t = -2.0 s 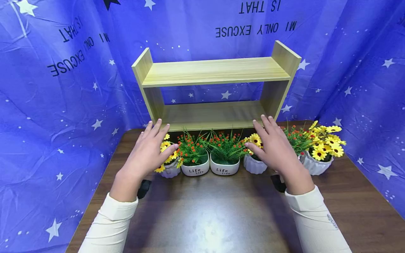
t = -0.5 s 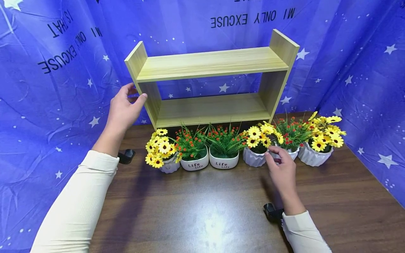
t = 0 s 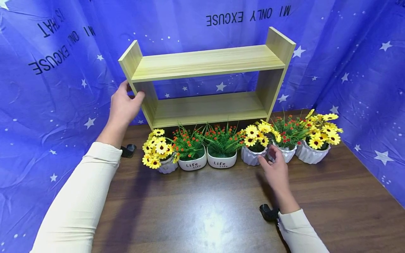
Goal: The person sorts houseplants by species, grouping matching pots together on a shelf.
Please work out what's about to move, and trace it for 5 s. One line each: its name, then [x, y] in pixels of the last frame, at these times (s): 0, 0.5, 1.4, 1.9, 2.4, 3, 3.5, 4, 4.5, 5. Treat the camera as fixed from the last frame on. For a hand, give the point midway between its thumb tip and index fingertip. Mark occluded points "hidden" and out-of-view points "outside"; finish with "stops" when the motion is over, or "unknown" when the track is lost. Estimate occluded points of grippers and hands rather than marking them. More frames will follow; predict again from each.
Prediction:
yellow daisies in white ribbed pot: [256, 145] [256, 145] [256, 144] [258, 145] [266, 131] [274, 87] [273, 44] [268, 30] [260, 25] [257, 22]
left hand: [136, 83] [141, 90] stops
right hand: [266, 151] [262, 150] [257, 147] [262, 149] [270, 137] [279, 97] [278, 53] [272, 38] [265, 32] [261, 29]

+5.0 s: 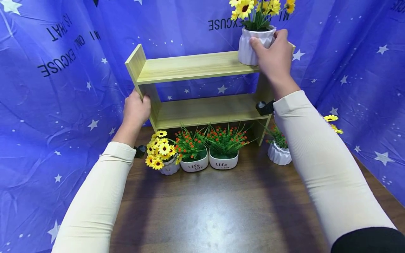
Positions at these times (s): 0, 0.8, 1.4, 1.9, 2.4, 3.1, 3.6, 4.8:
yellow daisies in white ribbed pot: [331, 126] [331, 126] [331, 126] [331, 126] [331, 126] [331, 126] [319, 137] [344, 109]
right hand: [262, 34] [292, 78] [312, 128] [326, 143] [329, 153] [324, 149] [320, 147] [345, 125]

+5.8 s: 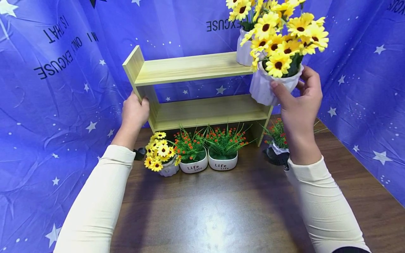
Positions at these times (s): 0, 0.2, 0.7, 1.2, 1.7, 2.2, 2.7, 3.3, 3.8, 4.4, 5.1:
yellow daisies in white ribbed pot: [281, 60] [263, 51] [232, 42] [224, 38] [216, 33] stops
right hand: [285, 73] [267, 63] [237, 54] [229, 47] [219, 44] [226, 41] [216, 108] [203, 153] [184, 172] [174, 168] [169, 161]

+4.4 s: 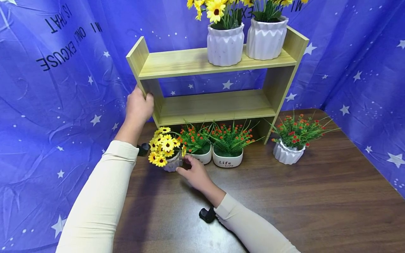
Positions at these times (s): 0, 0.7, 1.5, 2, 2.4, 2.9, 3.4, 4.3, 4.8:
yellow daisies in white pot with twine bow: [167, 150] [167, 150] [167, 151] [169, 152] [173, 150] [181, 134] [191, 85] [182, 42] [178, 39]
right hand: [178, 164] [173, 157] [169, 155] [172, 156] [178, 155] [184, 141] [196, 96] [186, 54] [183, 50]

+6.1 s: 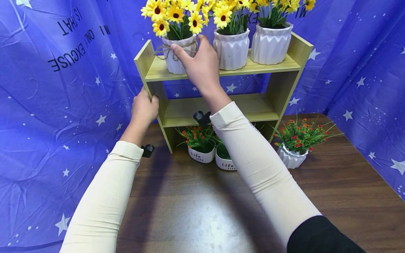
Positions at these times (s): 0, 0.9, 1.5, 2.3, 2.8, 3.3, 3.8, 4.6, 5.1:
red-flowered plant in white ribbed pot: [296, 145] [296, 145] [296, 145] [296, 145] [296, 145] [298, 144] [298, 142] [308, 136] [278, 105]
left hand: [153, 93] [153, 93] [154, 94] [154, 98] [156, 102] [158, 107] [161, 117] unknown
right hand: [185, 39] [241, 102] [274, 138] [301, 156] [303, 155] [301, 153] [299, 151] [307, 143] [283, 113]

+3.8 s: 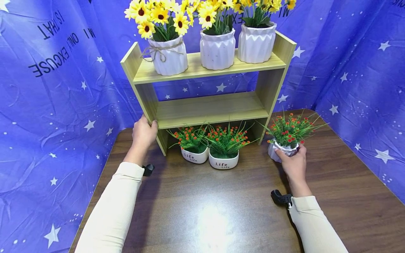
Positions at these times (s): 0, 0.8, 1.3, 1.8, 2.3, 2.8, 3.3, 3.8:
red-flowered plant in white ribbed pot: [286, 138] [295, 132] [265, 103] [251, 97] [247, 92] stops
right hand: [289, 147] [296, 139] [271, 111] [254, 101] [250, 94] [257, 96] [266, 132] [240, 152]

